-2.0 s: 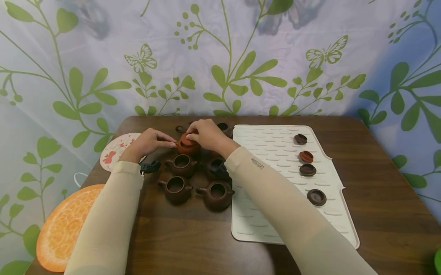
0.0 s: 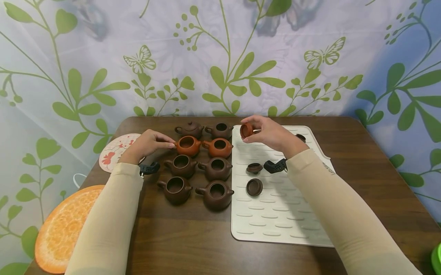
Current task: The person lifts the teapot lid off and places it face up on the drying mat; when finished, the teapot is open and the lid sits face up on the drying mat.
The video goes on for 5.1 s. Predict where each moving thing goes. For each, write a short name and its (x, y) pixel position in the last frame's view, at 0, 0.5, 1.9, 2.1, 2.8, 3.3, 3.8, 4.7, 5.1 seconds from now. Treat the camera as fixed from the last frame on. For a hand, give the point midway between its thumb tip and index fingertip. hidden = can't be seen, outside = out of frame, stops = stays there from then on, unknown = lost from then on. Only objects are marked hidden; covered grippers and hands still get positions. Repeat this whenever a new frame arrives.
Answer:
orange-red clay teapot lid: (246, 131) (251, 146) (251, 152) stops
left hand: (177, 146) (178, 146) (177, 146) (177, 146) (175, 127) (182, 127) stops
right hand: (245, 132) (252, 149) (251, 146) (251, 145) (228, 132) (196, 123) (192, 123) (190, 123) (189, 121)

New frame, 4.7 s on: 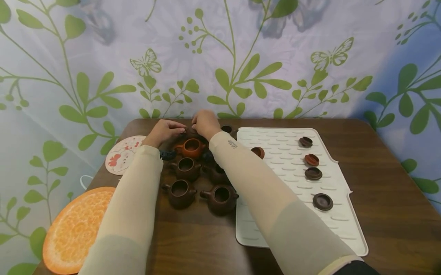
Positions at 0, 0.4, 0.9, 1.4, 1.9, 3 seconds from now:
dark brown clay teapot lid: (194, 128) (193, 127) (197, 125) (207, 120) (227, 116) (257, 138)
right hand: (195, 125) (194, 123) (198, 121) (209, 114) (227, 109) (257, 137)

